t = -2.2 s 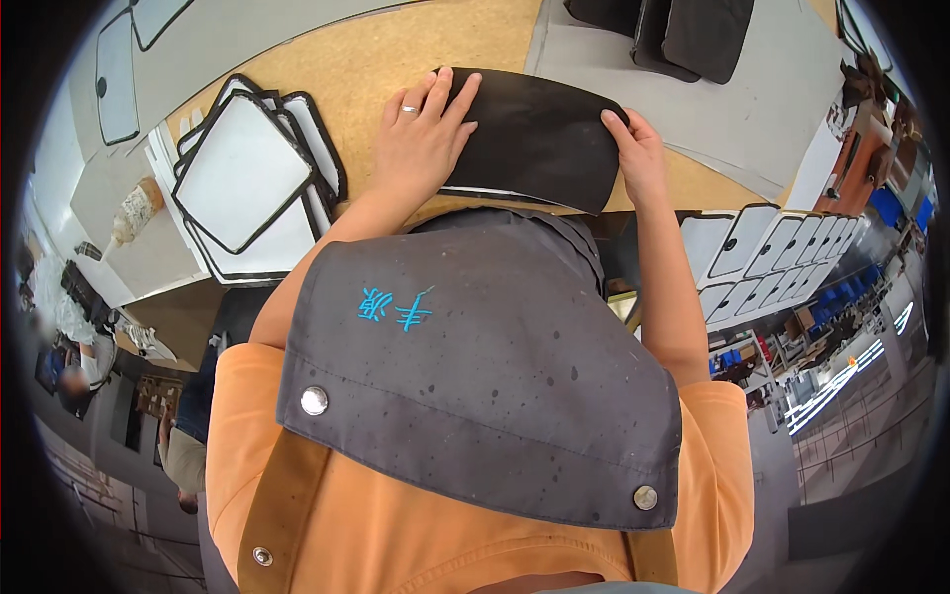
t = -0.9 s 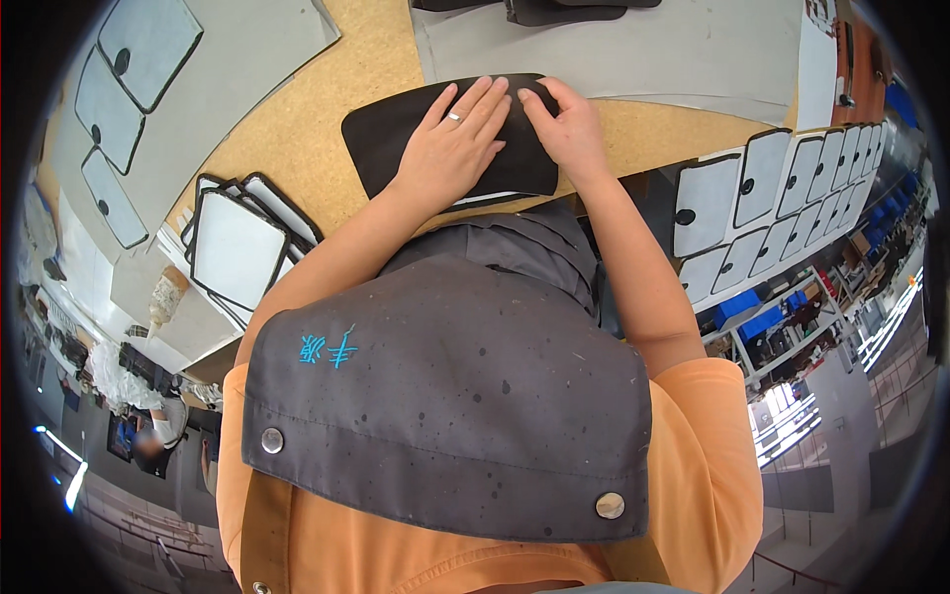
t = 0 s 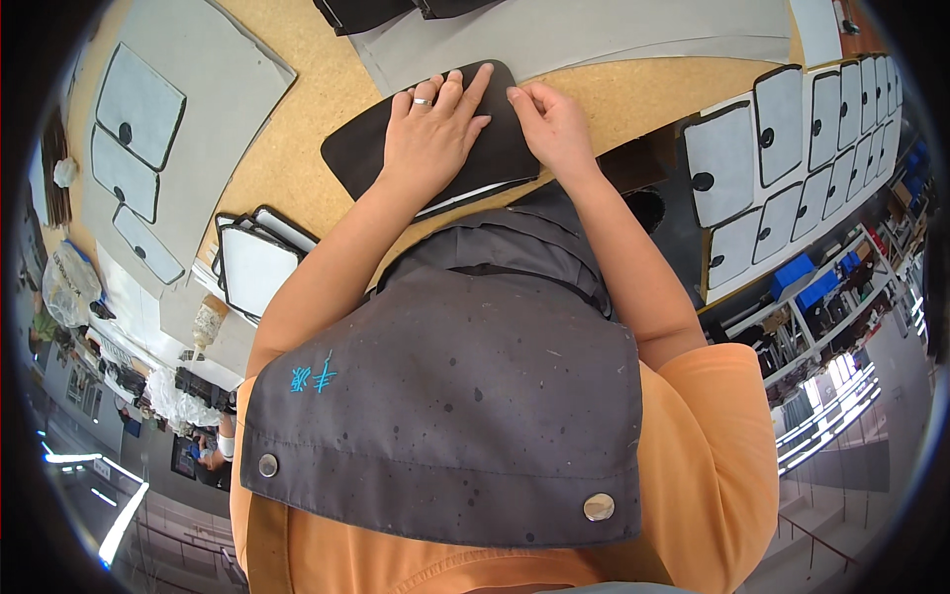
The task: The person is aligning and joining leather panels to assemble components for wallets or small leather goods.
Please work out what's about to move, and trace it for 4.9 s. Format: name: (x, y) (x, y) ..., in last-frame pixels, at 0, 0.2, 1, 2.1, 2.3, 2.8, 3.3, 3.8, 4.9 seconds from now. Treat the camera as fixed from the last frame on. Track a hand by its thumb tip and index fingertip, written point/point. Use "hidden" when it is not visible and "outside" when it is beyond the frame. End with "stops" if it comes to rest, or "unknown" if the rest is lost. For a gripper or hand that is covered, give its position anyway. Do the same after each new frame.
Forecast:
black leather panel: (430, 141) (431, 141) (433, 136) (408, 159) (408, 165) (347, 214) (375, 205) (413, 194) (405, 167)
black leather panel with white lining: (436, 153) (436, 153) (436, 153) (417, 174) (415, 182) (331, 239) (325, 186) (372, 157) (353, 138)
left hand: (482, 118)/(490, 69) (482, 118)/(489, 71) (494, 110)/(498, 66) (415, 71)/(429, 50) (377, 82)/(381, 67) (283, 200)/(282, 182) (314, 216)/(275, 211) (365, 210)/(359, 202) (383, 169)/(385, 157)
right hand: (512, 93)/(513, 110) (510, 94)/(511, 109) (506, 88)/(507, 100) (452, 93)/(471, 90) (428, 87)/(451, 83) (325, 178)/(340, 153) (340, 170)/(340, 161) (383, 131)/(388, 115) (444, 86)/(454, 96)

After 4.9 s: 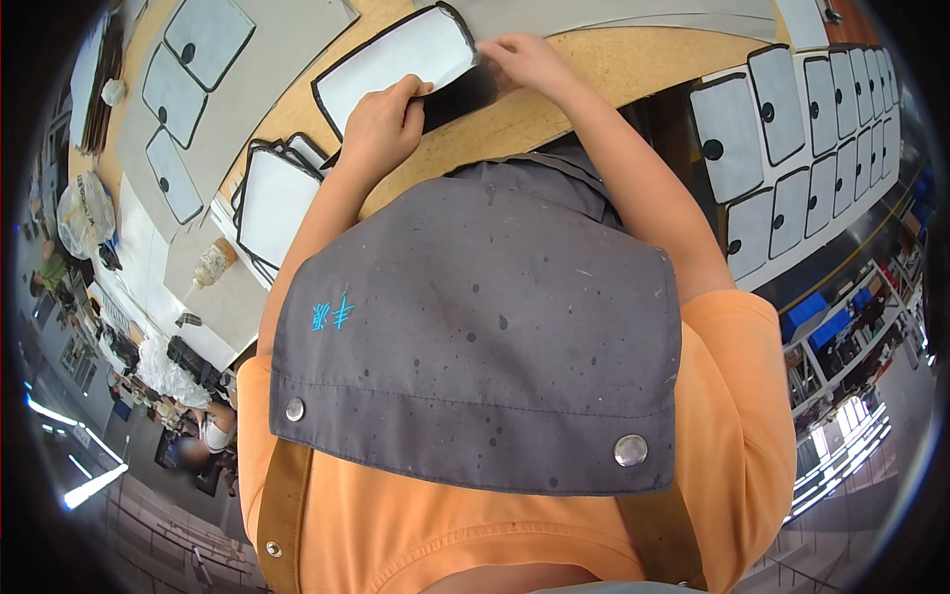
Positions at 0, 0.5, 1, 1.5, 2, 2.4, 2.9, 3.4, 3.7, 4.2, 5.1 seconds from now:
black leather panel: (439, 104) (411, 135) (422, 96) (448, 89) (454, 110) (431, 90) (460, 147) (461, 154) (465, 156) (467, 156) (477, 154)
black leather panel with white lining: (398, 71) (395, 80) (457, 133) stops
left hand: (419, 101)/(422, 94) (428, 123)/(449, 101) (397, 91)/(400, 76) (427, 80)/(428, 72) (409, 127)/(408, 106) (345, 126)/(351, 115) (415, 156)/(413, 145) (414, 157)/(406, 142) (412, 160)/(407, 137) (415, 159)/(408, 134) (421, 165)/(414, 137)
right hand: (480, 49)/(487, 64) (462, 47)/(471, 50) (465, 84)/(472, 87) (490, 82)/(498, 88) (501, 80)/(495, 66) (503, 38)/(494, 25) (458, 123)/(459, 106) (462, 122)/(470, 113) stops

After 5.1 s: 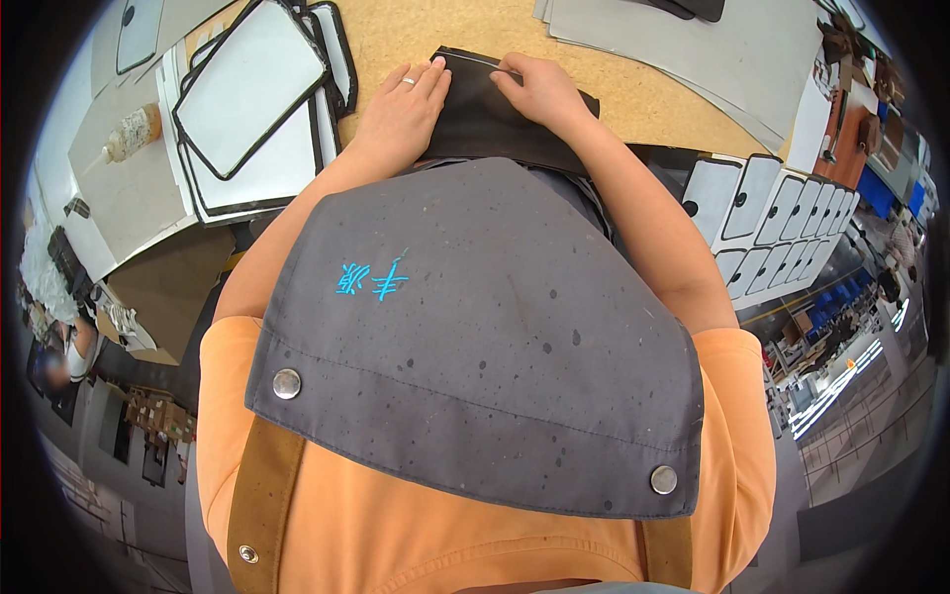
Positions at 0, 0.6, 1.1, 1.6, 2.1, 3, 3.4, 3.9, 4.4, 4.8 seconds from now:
left hand: (434, 101)/(444, 71) (425, 110)/(450, 74) (447, 108)/(470, 81) (459, 110)/(487, 83) (488, 126)/(513, 99) (505, 127)/(536, 109) (523, 130)/(558, 114) (528, 130)/(560, 115) unknown
right hand: (495, 76)/(504, 75) (473, 87)/(486, 81) (557, 119)/(563, 112) (557, 113)/(562, 109) (555, 112)/(559, 106) (575, 123)/(573, 129) (573, 121)/(576, 129) (585, 139)/(589, 122) (578, 139)/(582, 116) (588, 122)/(584, 113)

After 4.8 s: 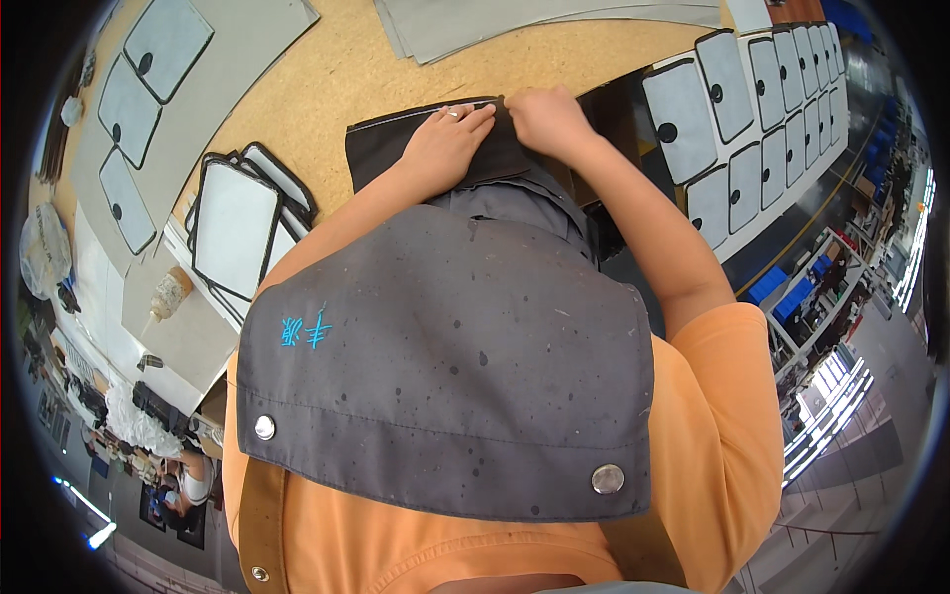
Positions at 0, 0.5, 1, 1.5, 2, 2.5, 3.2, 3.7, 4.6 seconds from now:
black leather panel: (436, 151) (438, 150) (435, 136) (435, 143) (443, 142) (443, 142) (433, 146) (440, 137) (335, 97)
black leather panel with white lining: (433, 134) (433, 134) (433, 134) (433, 134) (433, 134) (433, 134) (433, 134) (437, 129) (309, 106)
left hand: (472, 142)/(492, 115) (471, 144)/(487, 118) (468, 139)/(483, 112) (465, 135)/(475, 112) (422, 157)/(431, 130) (444, 151)/(460, 121) (376, 169)/(370, 136) (447, 151)/(445, 125) (269, 122)/(264, 111)
right hand: (520, 109)/(514, 104) (519, 130)/(504, 107) (519, 122)/(499, 99) (541, 102)/(515, 76) (518, 128)/(484, 108) (519, 137)/(481, 118) (527, 119)/(477, 107) (518, 132)/(527, 157) outside

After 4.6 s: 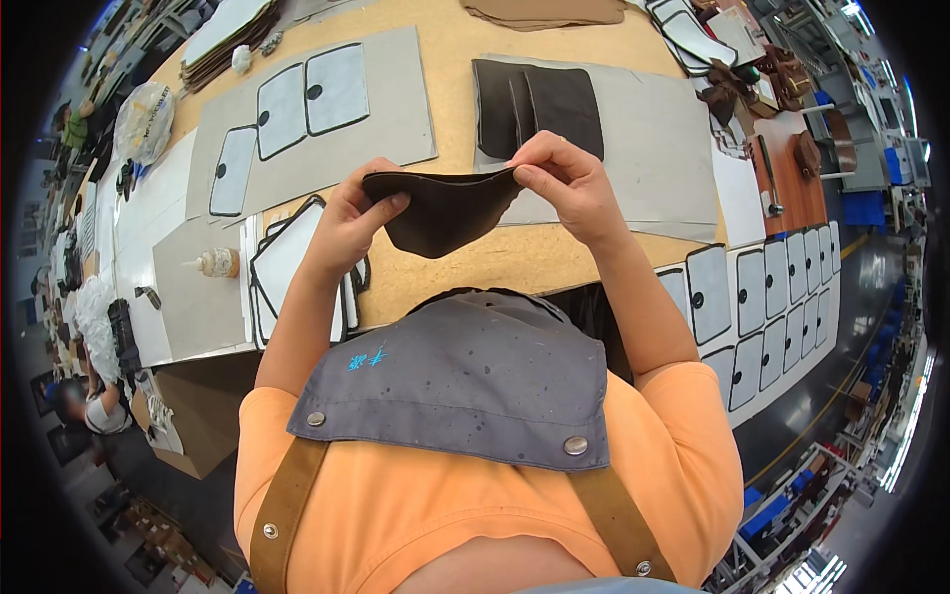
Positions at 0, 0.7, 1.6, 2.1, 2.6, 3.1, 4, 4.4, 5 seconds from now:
black leather panel: (444, 209) (454, 201) (445, 220) (455, 233) (435, 217) (432, 214) (456, 100) (421, 206) (427, 211)
black leather panel with white lining: (444, 202) (446, 198) (438, 217) (448, 234) (427, 217) (423, 213) (449, 100) (418, 200) (423, 206)
left hand: (408, 201)/(407, 194) (416, 182)/(421, 167) (414, 172)/(419, 163) (442, 187)/(447, 176) (458, 195)/(451, 182) (439, 184)/(431, 174) (366, 170)/(355, 131) (367, 194)/(390, 153) (378, 195)/(394, 160)
right hand: (519, 177)/(515, 174) (507, 166)/(509, 160) (496, 173)/(493, 161) (489, 190)/(491, 179) (470, 198)/(482, 189) (473, 189)/(480, 180) (597, 133)/(590, 127) (486, 153)/(480, 115) (472, 170)/(468, 157)

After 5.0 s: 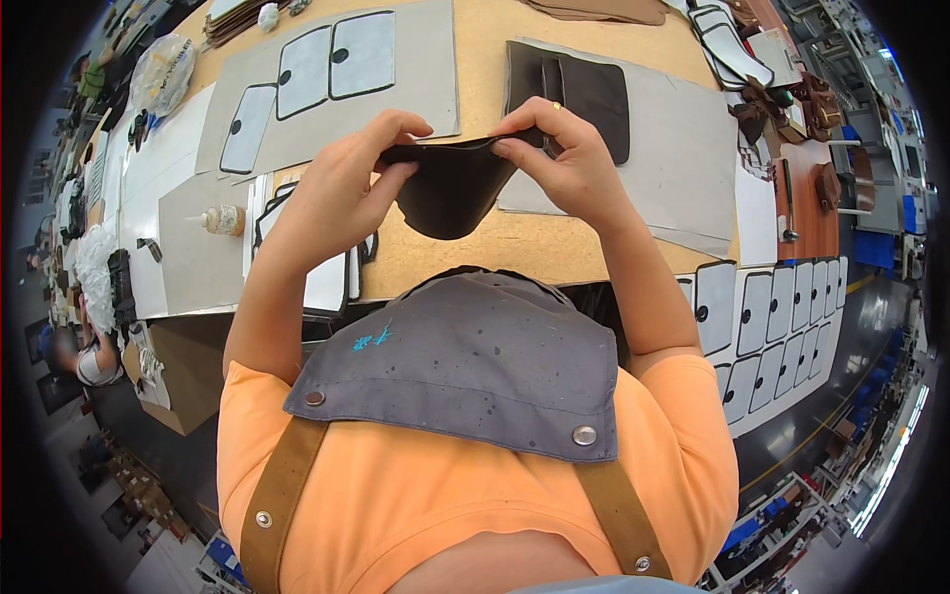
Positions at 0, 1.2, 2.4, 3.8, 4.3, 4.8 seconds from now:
black leather panel: (450, 189) (462, 223) (444, 227) (462, 222) (432, 194) (482, 161)
black leather panel with white lining: (450, 184) (462, 220) (444, 226) (462, 219) (432, 194) (482, 161)
left hand: (401, 166)/(422, 131) (434, 186)/(445, 176) (464, 207)/(455, 191) (449, 189)/(446, 180) (453, 142)/(462, 122) (384, 120)/(423, 134)
right hand: (502, 153)/(500, 139) (501, 193)/(495, 179) (485, 213)/(487, 200) (513, 195)/(510, 188) (497, 175)/(500, 168) (590, 135)/(574, 136)

